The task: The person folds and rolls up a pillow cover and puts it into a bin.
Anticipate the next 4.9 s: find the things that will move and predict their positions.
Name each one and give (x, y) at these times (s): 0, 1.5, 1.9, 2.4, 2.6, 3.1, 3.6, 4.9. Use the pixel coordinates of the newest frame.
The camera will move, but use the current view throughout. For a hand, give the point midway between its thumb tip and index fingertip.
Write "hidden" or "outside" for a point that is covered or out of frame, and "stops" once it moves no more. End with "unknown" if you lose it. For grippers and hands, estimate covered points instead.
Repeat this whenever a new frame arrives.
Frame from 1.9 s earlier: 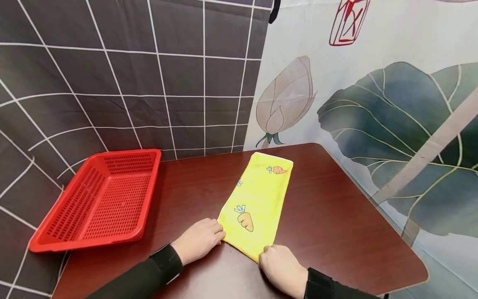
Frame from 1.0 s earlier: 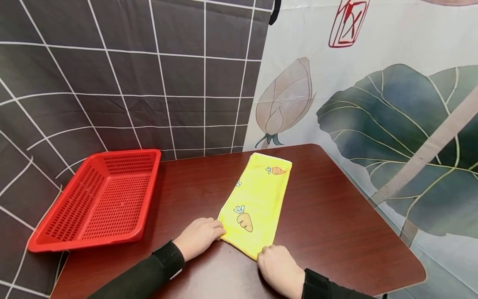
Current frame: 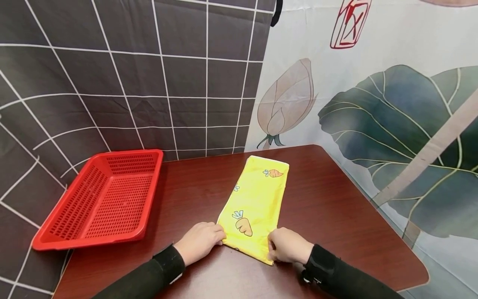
yellow carrot-print pillow cover: (254, 209) (247, 210) (247, 213) (247, 213) (246, 213) (246, 212) (242, 214) (238, 215)
left hand: (224, 243) (224, 245) (225, 247) (224, 245) (222, 244) (223, 253) (221, 255) (212, 261)
right hand: (274, 260) (270, 263) (274, 267) (275, 265) (276, 266) (276, 264) (272, 263) (262, 266)

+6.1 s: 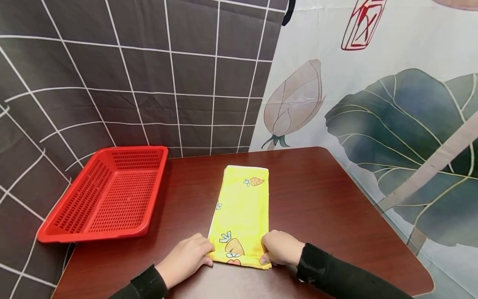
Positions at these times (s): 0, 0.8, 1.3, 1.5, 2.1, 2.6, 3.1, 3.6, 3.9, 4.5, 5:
yellow carrot-print pillow cover: (242, 216) (236, 217) (236, 217) (235, 217) (234, 217) (234, 215) (235, 215) (232, 215) stops
right hand: (268, 262) (268, 261) (268, 263) (266, 268) (265, 262) (266, 261) (267, 256) (267, 255) (267, 254) (268, 251) (263, 259)

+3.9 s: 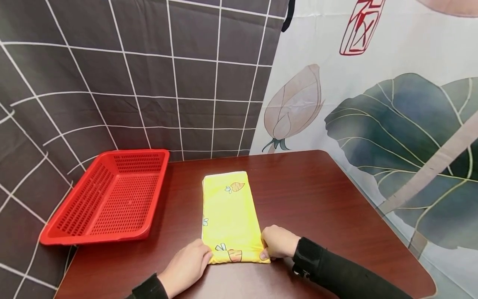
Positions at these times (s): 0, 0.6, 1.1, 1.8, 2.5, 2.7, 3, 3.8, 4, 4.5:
right hand: (267, 257) (269, 254) (264, 261) (257, 257) (262, 249) (263, 248) (263, 246) (262, 244) (262, 247) (260, 258)

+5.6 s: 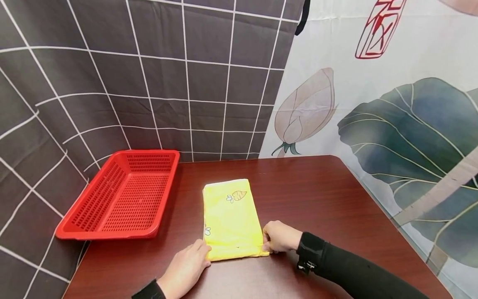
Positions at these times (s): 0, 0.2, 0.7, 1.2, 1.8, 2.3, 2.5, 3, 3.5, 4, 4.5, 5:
yellow carrot-print pillow cover: (231, 219) (231, 219) (230, 220) (229, 220) (229, 220) (228, 222) (228, 222) (226, 223) (225, 224) (223, 224) (223, 224) (228, 231)
right hand: (269, 251) (269, 250) (268, 248) (263, 257) (259, 257) (261, 254) (262, 253) (263, 251) (264, 250) (263, 252) (260, 253) (264, 264)

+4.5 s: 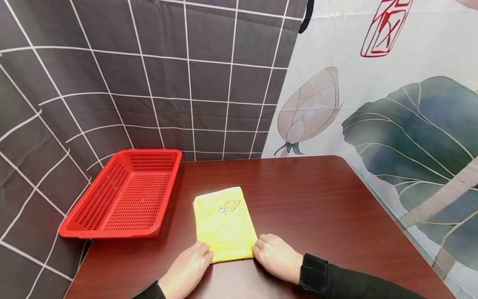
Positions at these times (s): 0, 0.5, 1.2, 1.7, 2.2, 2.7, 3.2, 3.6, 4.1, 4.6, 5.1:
yellow carrot-print pillow cover: (225, 224) (229, 231) (229, 232) (227, 233) (227, 233) (226, 232) (226, 232) (236, 239) (234, 239) stops
left hand: (212, 261) (213, 268) (214, 266) (210, 261) (214, 266) (210, 267) (211, 268) (216, 271) (218, 275) (220, 272) (219, 262)
right hand: (262, 254) (265, 265) (264, 258) (262, 261) (264, 269) (256, 265) (258, 264) (266, 273) (267, 262) stops

